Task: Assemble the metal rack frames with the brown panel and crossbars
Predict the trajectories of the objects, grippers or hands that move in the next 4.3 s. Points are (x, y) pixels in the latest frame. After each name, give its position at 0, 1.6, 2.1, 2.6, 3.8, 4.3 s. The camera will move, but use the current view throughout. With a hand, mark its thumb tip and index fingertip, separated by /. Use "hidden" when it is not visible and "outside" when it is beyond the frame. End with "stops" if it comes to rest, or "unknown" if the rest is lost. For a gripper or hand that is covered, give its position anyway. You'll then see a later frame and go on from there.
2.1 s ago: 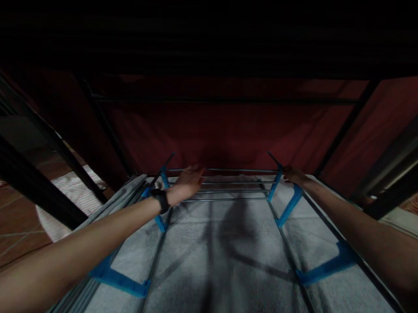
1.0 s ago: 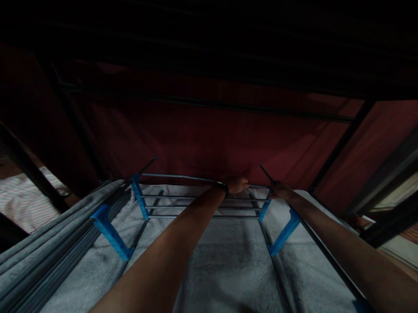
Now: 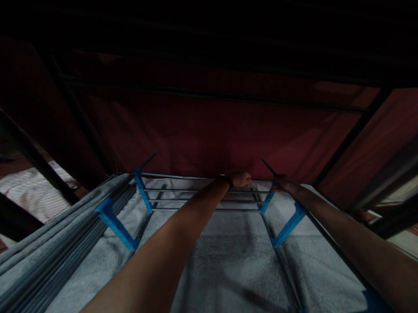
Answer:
grey metal rod: (206, 179) outside outside (216, 311) (241, 273) (241, 273)
left hand: (254, 181)/(248, 185) outside outside (242, 278)/(235, 252) (253, 195)/(258, 194) (252, 197)/(258, 193)
right hand: (274, 177)/(273, 176) (278, 191)/(279, 190) (288, 204)/(286, 198) (287, 203)/(285, 193) (275, 184)/(275, 183) (273, 183)/(274, 184)

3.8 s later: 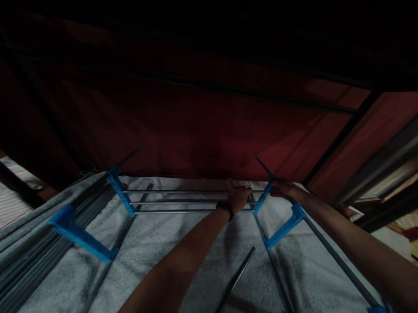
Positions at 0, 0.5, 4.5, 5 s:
left hand: (247, 195)/(252, 194) (246, 198)/(252, 193) (240, 232)/(243, 230) (244, 186)/(247, 183)
right hand: (270, 184)/(270, 183) (268, 183)/(269, 184) (265, 207)/(263, 205) (275, 179)/(271, 179)

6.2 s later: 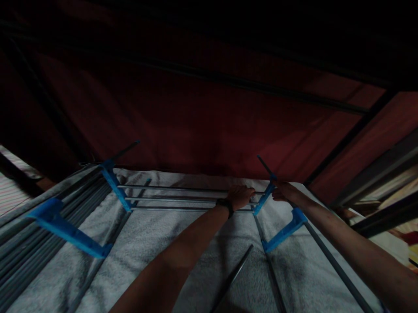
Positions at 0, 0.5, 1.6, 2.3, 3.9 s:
left hand: (254, 195)/(254, 194) (255, 197)/(253, 195) (250, 197)/(252, 195) (254, 203)/(261, 198) (240, 212)/(241, 213)
right hand: (269, 182)/(271, 185) (270, 184)/(270, 187) (269, 185)/(268, 188) (271, 182)/(269, 187) (258, 224)/(258, 220)

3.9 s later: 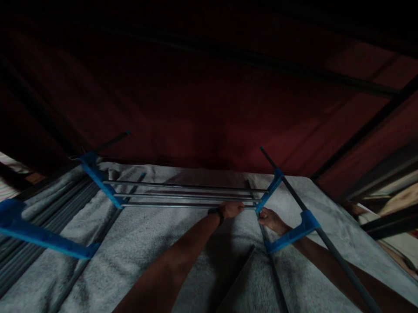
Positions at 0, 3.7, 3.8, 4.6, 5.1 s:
rack side frame with blue brackets: (291, 237) (274, 256) stops
rack side frame with blue brackets: (44, 239) (58, 236) (57, 237) (51, 247) (59, 254)
left hand: (241, 209)/(242, 211) (117, 218)/(116, 209) (117, 217)/(117, 209) (119, 217)/(118, 212) (122, 222)/(122, 216)
right hand: (260, 223)/(260, 219) (148, 238)/(142, 232) (151, 225)/(147, 218) (150, 213)/(146, 214) (155, 215)/(150, 213)

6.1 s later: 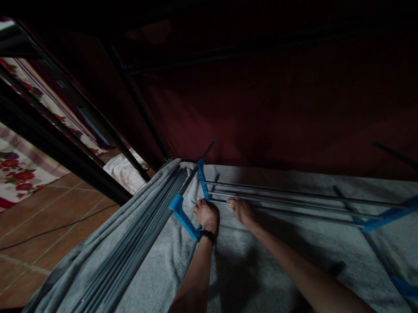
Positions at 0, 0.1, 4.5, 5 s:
grey metal rod: hidden hidden (138, 248) (62, 283)
left hand: (207, 207)/(206, 203) (208, 207)/(206, 203) (115, 299)/(129, 278) outside

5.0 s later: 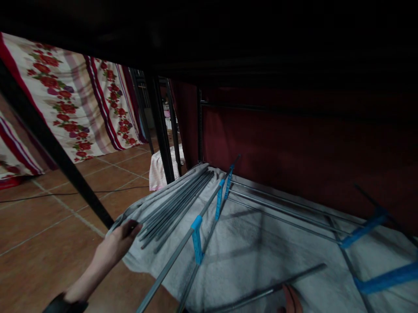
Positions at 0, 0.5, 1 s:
grey metal rod: (163, 203) (216, 227) (290, 259)

